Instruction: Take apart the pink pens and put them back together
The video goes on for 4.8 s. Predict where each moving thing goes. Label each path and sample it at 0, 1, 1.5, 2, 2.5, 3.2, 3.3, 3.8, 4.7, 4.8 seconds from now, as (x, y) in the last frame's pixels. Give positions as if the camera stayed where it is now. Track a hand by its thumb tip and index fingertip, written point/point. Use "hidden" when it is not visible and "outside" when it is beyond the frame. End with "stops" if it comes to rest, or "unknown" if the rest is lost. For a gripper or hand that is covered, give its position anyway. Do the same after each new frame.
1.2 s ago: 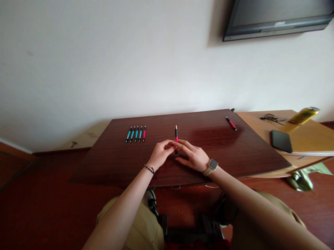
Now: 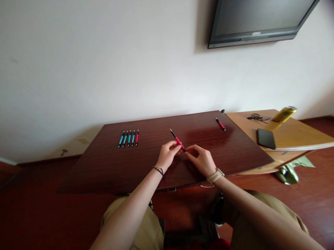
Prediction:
pink pen: (178, 140) (206, 133) (214, 131) (212, 131) (215, 131) (214, 128) (215, 127) stops
left hand: (182, 146)/(182, 145) (179, 147)/(181, 147) (179, 148)/(181, 148) (181, 149)/(183, 149) (180, 149)/(183, 149) stops

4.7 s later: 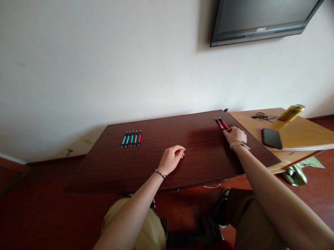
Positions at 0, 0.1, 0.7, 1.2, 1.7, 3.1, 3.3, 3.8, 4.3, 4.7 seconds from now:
pink pen barrel: (140, 138) (140, 138) (140, 138) (140, 138) (137, 137) (175, 142) (173, 143) (171, 143) stops
left hand: (183, 152)/(186, 152) (183, 152)/(186, 152) (184, 152)/(187, 152) (180, 154)/(184, 155) (147, 145)/(144, 145) (165, 146)/(165, 147) (162, 144)/(162, 146) (161, 142)/(161, 146) (161, 141)/(158, 150) (161, 142)/(155, 152)
right hand: (224, 131)/(226, 132) (224, 131)/(226, 132) (220, 138)/(222, 139) (189, 160)/(189, 160) (185, 162)/(185, 163) (188, 140)/(186, 140) (186, 142)/(184, 142) (184, 142)/(183, 141) (184, 143)/(182, 142) (182, 145)/(180, 143)

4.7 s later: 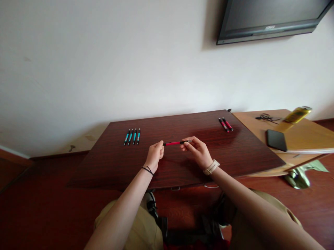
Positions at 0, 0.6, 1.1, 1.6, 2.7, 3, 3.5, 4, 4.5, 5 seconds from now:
left hand: (164, 141)/(158, 150) (163, 140)/(158, 148) (162, 139)/(160, 149) (162, 140)/(161, 148) (160, 139)/(154, 149) (162, 140)/(159, 150) (164, 142)/(161, 152) (157, 144)/(157, 148) (155, 150)/(158, 149) (156, 150)/(159, 149)
right hand: (186, 144)/(184, 142) (185, 143)/(186, 149) (184, 146)/(185, 144) stops

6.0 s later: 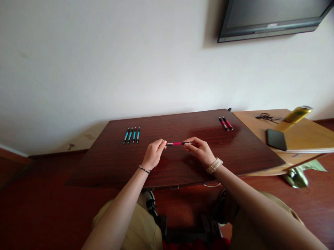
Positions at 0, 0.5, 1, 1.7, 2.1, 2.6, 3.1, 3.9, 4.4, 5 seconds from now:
pink pen barrel: (175, 144) (175, 143) (176, 142) (174, 144) (175, 142) (175, 142) (168, 140) (168, 138) (171, 141) (174, 142)
left hand: (166, 142)/(165, 150) (166, 141)/(165, 149) (167, 143)/(168, 144) (165, 141)/(164, 150) (167, 142)/(165, 146) (168, 143)/(168, 144) (160, 138)/(160, 148) (161, 139)/(161, 144) (164, 142)/(164, 143) (167, 142)/(167, 143)
right hand: (186, 145)/(186, 144) (187, 144)/(186, 143) (187, 143)/(187, 142) (187, 144)/(186, 143) (187, 144)/(187, 143) (187, 143)/(187, 142) (191, 141)/(190, 142) (193, 143)/(193, 142) (197, 140)/(196, 135) unknown

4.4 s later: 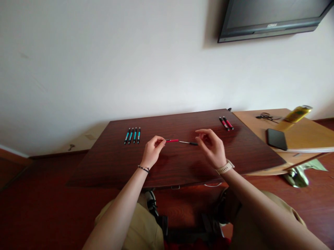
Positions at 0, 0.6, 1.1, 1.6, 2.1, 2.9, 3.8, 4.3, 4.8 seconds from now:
pink pen barrel: (172, 141) (175, 142) (175, 142) (176, 143) (175, 145) (166, 144) (163, 146) stops
left hand: (166, 142)/(165, 143) (168, 142)/(168, 143) (168, 142)/(168, 143) (169, 142)/(170, 142) (169, 142)/(170, 142) (165, 146)/(164, 146) (164, 155)/(167, 152) stops

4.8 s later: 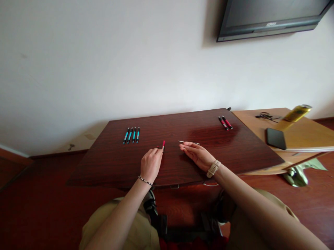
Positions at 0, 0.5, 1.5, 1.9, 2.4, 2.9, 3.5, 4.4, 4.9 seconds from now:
left hand: (162, 154)/(164, 153) (163, 154)/(165, 150) (173, 146)/(175, 147) (169, 145)/(171, 145) (171, 145)/(171, 146) (171, 145)/(171, 145) (171, 145)/(172, 145) (170, 146)/(171, 146) (177, 149)/(177, 151)
right hand: (185, 148)/(186, 143) (184, 149)/(185, 145) (179, 151)/(180, 146) (184, 147)/(183, 143) (182, 144)/(181, 143) (177, 144)/(174, 140) (178, 144)/(175, 139) (199, 142)/(197, 142) (193, 147)/(191, 146)

